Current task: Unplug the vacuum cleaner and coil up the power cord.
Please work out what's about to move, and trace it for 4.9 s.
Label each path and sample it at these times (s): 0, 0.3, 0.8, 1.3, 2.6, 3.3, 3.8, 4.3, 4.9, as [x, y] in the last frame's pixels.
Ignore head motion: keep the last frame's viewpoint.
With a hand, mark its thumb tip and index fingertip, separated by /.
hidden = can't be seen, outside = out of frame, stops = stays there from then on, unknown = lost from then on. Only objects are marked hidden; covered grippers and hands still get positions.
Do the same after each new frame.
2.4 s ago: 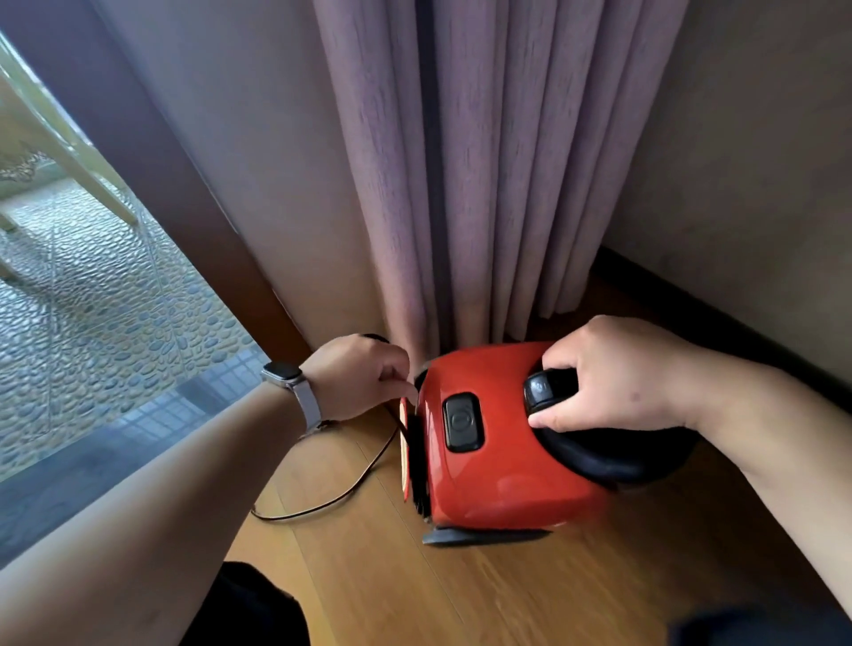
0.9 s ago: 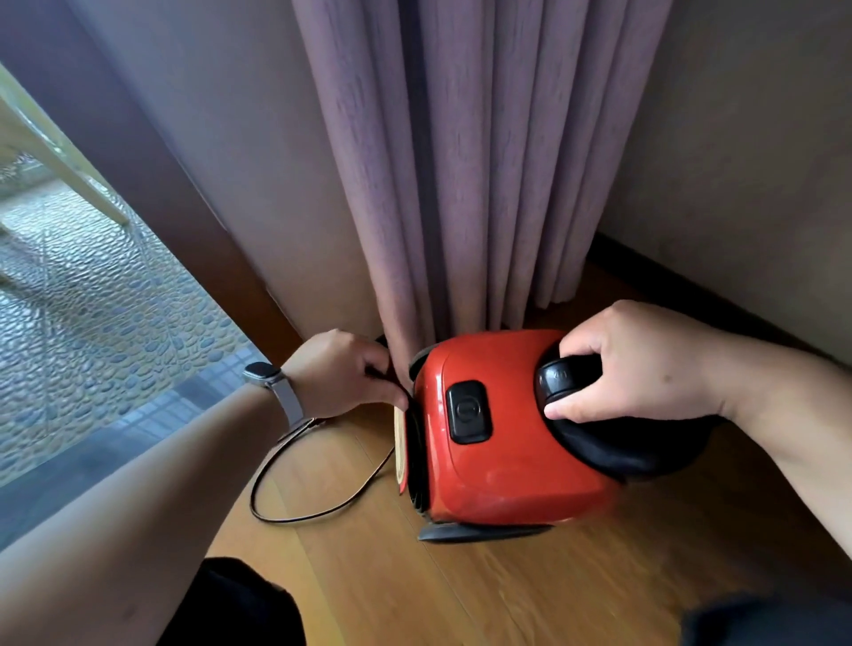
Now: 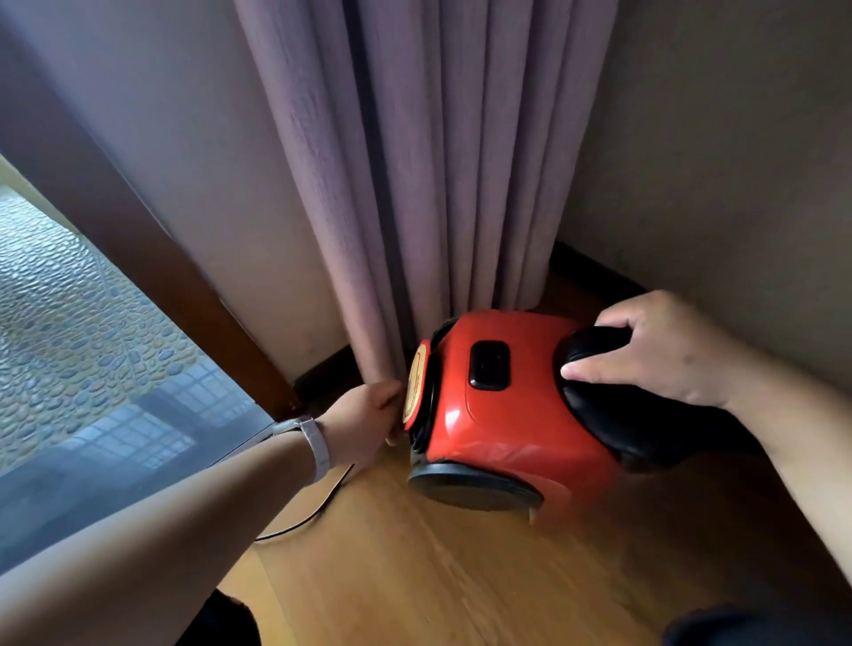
red and black vacuum cleaner: [546, 404] [539, 395] [508, 406] [466, 448] [522, 391] [473, 434] [485, 428] [518, 378] [502, 402]
black power cord: [326, 499] [305, 515] [305, 493] [314, 491] [390, 433] [324, 444] [308, 485] [277, 525] [372, 385]
left hand: [396, 402]/[401, 422] [404, 439]/[401, 436] [411, 418]/[410, 411] [359, 399]/[366, 398] [397, 431]/[399, 427] [358, 386]/[370, 384] [360, 389]/[357, 412] [381, 426]/[384, 434] [371, 376]/[384, 383]
right hand: [561, 376]/[610, 365] [542, 355]/[595, 355] [506, 384]/[561, 369] [477, 434]/[534, 404] [520, 357]/[582, 355] [484, 426]/[547, 393] [500, 413]/[551, 393] [525, 341]/[580, 340] [501, 384]/[554, 370]

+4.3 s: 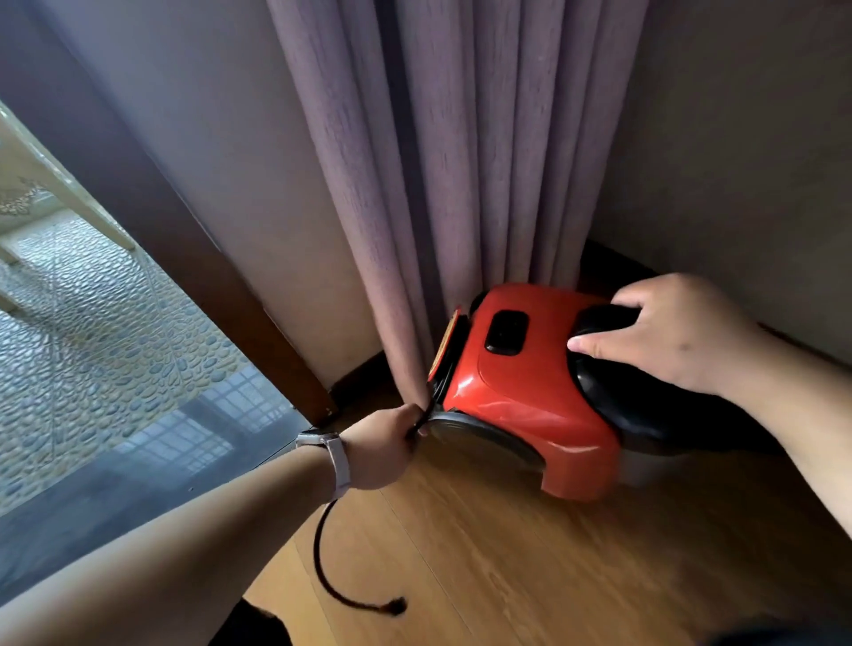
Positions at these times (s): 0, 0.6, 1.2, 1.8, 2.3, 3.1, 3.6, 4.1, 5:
red and black vacuum cleaner: [562, 381] [546, 405] [513, 445] [530, 421] [578, 405] [592, 433] [572, 426] stops
black power cord: [321, 527] [413, 389] [397, 366] [362, 441] [455, 440] [516, 478] [490, 442] [485, 430] [503, 465]
left hand: [420, 430]/[423, 438] [410, 380]/[425, 386] [427, 374]/[423, 380] [396, 391]/[411, 392] [460, 447]/[465, 461] [509, 501]/[522, 489] [497, 480]/[501, 488] [498, 457]/[482, 401] [499, 483]/[505, 473]
right hand: [570, 342]/[626, 341] [544, 387]/[600, 372] [522, 430]/[579, 401] [544, 399]/[596, 383] [574, 365]/[632, 361] [584, 408]/[614, 406] [568, 409]/[600, 406] stops

